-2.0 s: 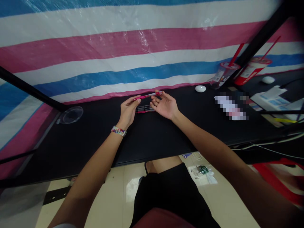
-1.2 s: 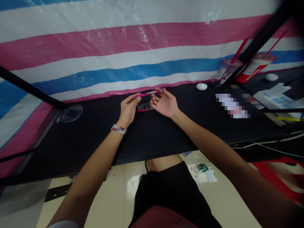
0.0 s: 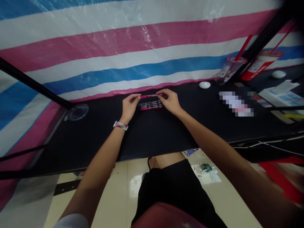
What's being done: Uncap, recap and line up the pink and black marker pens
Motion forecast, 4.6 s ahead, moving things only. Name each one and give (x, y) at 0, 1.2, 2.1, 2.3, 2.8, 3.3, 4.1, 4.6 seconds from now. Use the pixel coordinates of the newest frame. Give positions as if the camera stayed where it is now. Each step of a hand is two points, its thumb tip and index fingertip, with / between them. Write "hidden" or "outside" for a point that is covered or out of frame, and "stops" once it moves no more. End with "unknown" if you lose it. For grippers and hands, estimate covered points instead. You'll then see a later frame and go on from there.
pink marker pen: (151, 108) (151, 108) (151, 108) (151, 108) (151, 108) (150, 109) (149, 108) (150, 100)
left hand: (141, 97)/(141, 95) (140, 101)/(142, 100) (137, 92)/(141, 93) (138, 93)/(142, 93) (140, 94)/(141, 98) (142, 96)/(143, 99) (146, 97)/(148, 99) (146, 99)/(147, 99)
right hand: (158, 96)/(155, 95) (156, 101)/(153, 100) (157, 94)/(154, 91) (157, 93)/(153, 92) (152, 105)/(151, 106) (152, 110)/(149, 110) (153, 108)/(151, 108) (156, 95)/(156, 96)

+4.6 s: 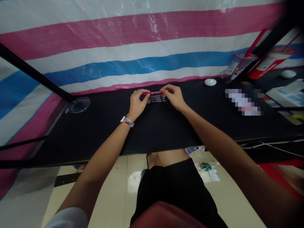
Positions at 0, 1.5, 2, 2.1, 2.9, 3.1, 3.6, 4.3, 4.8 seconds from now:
pink marker pen: (155, 93) (155, 92) (155, 91) (155, 91) (157, 87) (157, 87) (155, 89) (154, 91) (153, 91)
left hand: (150, 94)/(151, 94) (148, 92)/(146, 94) (145, 89)/(144, 99) (143, 89)/(143, 98) (141, 90)/(140, 88) (140, 90)/(139, 88) (143, 91)/(142, 89) (145, 91)/(144, 93) (146, 90)/(144, 96)
right hand: (160, 89)/(160, 92) (163, 90)/(164, 88) (163, 89)/(164, 88) (163, 89)/(164, 88) (170, 87)/(170, 85) (170, 86)/(171, 85) (167, 88)/(168, 86) (164, 90)/(164, 88) (162, 90)/(163, 89)

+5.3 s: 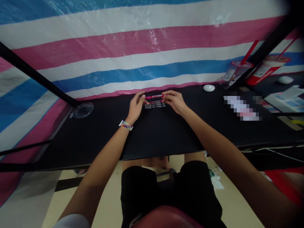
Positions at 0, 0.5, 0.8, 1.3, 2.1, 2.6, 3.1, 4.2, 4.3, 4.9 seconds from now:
left hand: (147, 97)/(145, 91) (148, 98)/(144, 90) (148, 99)/(147, 103) (149, 100)/(149, 100) (146, 97)/(145, 95) stops
right hand: (163, 96)/(163, 94) (163, 96)/(163, 95) (163, 96)/(163, 95) (164, 96)/(164, 95) (167, 89)/(160, 92) (167, 87)/(160, 92) (167, 87)/(161, 92) (167, 89)/(162, 91) stops

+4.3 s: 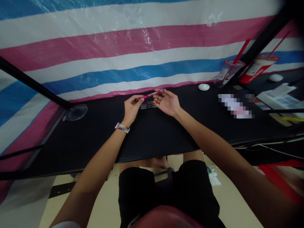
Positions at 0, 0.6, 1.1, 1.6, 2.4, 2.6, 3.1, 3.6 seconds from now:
pink marker pen: (151, 95) (150, 95) (150, 95) (148, 96) (148, 100) stops
left hand: (144, 99)/(144, 97) (143, 98)/(143, 97) (143, 99)/(143, 97) (140, 97)/(140, 95) (139, 101)/(140, 100) stops
right hand: (163, 88)/(156, 91) (163, 91)/(157, 91) (162, 90)/(156, 92) (157, 93)/(156, 93) (157, 101)/(152, 98) (157, 102)/(152, 101) (157, 101)/(152, 100) (158, 95)/(154, 91)

